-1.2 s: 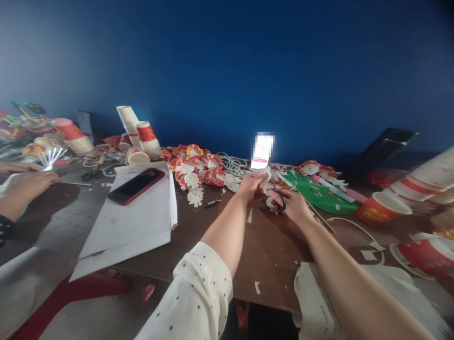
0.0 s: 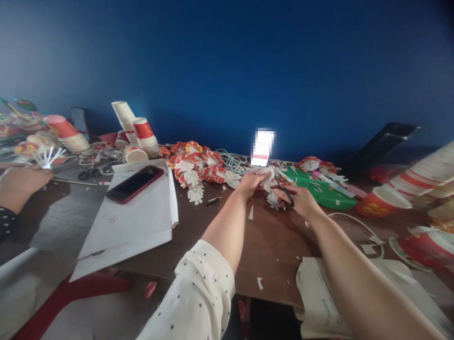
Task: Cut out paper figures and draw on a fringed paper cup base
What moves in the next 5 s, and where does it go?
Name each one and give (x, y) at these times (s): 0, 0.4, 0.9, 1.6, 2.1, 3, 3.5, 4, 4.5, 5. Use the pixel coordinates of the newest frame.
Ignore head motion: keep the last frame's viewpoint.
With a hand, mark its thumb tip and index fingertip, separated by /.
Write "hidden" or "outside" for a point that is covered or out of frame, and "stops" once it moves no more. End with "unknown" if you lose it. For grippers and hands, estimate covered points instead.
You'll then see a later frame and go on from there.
right hand: (272, 190)/(271, 190) (271, 192)/(271, 190) (271, 191)/(271, 190) (272, 189)/(275, 195) (271, 189)/(271, 190) (272, 189)/(278, 197) (272, 188)/(279, 196) (274, 187)/(277, 194) (275, 187)/(275, 191) (275, 187)/(275, 190)

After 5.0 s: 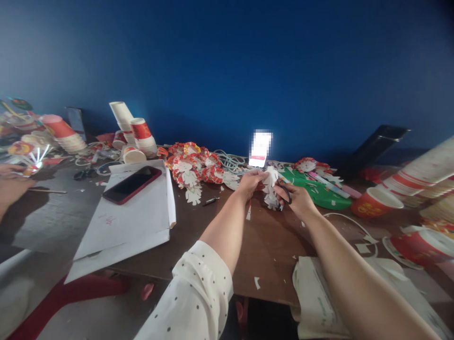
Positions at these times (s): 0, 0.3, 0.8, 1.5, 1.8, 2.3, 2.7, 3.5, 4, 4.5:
right hand: (272, 188)/(272, 190) (271, 187)/(273, 192) (272, 188)/(273, 192) (271, 187)/(273, 191) (272, 187)/(273, 189) (271, 188)/(278, 197) (272, 186)/(279, 197) (271, 188)/(277, 196) (277, 183)/(277, 180) (272, 184)/(272, 182)

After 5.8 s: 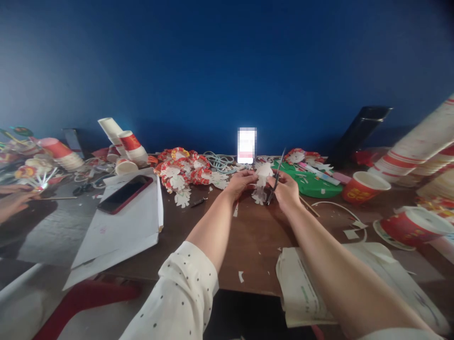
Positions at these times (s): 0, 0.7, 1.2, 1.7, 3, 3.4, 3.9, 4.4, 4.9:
white paper cutout figure: (263, 173) (264, 171) (263, 170) (263, 169) (260, 168) (262, 168) (259, 168) (261, 168) (256, 166)

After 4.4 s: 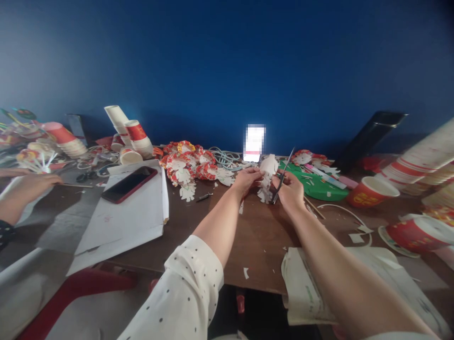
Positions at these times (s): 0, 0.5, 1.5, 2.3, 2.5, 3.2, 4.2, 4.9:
black-handled scissors: (283, 176) (282, 177) (270, 178) (266, 180) (265, 180) (267, 180) stops
white paper cutout figure: (269, 167) (264, 164) (251, 166) (251, 167) (250, 167) (251, 167) (259, 167) (264, 168)
left hand: (269, 171)/(260, 172) (264, 167)/(257, 169) (259, 166)/(256, 166) (260, 164)/(259, 167) (260, 164)/(259, 167) (260, 164)/(258, 166) (259, 164)/(257, 167) (264, 166)/(261, 170)
right hand: (271, 177)/(275, 170) (270, 175)/(273, 172) (258, 180)/(259, 177) (257, 180)/(257, 185) (257, 180)/(257, 185) (257, 180)/(257, 184) (258, 178)/(258, 180) (261, 178)/(260, 183)

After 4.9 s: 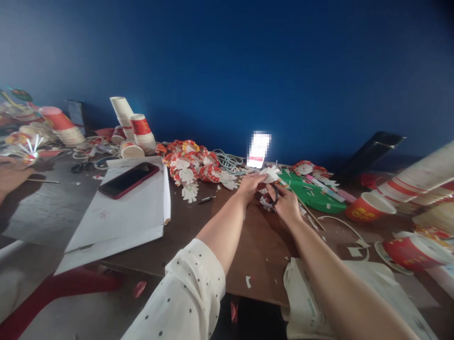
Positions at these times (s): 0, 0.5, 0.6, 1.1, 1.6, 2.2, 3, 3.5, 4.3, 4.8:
white paper cutout figure: (270, 175) (270, 175) (270, 175) (267, 173) (263, 172) (263, 172) (261, 171) (255, 169) (251, 167) (251, 167)
left hand: (269, 173)/(266, 177) (269, 173)/(266, 177) (269, 173)/(266, 177) (268, 171)/(266, 174) (267, 172)/(262, 170) (265, 173)/(261, 170) (267, 172)/(261, 170) (260, 167)/(255, 165) stops
right hand: (266, 184)/(264, 190) (266, 184)/(266, 192) (265, 184)/(266, 192) (264, 185)/(263, 187) (267, 184)/(266, 185) (266, 184)/(263, 185) (263, 186)/(261, 187) (262, 188)/(261, 188) (258, 191)/(257, 194) (257, 192)/(257, 195)

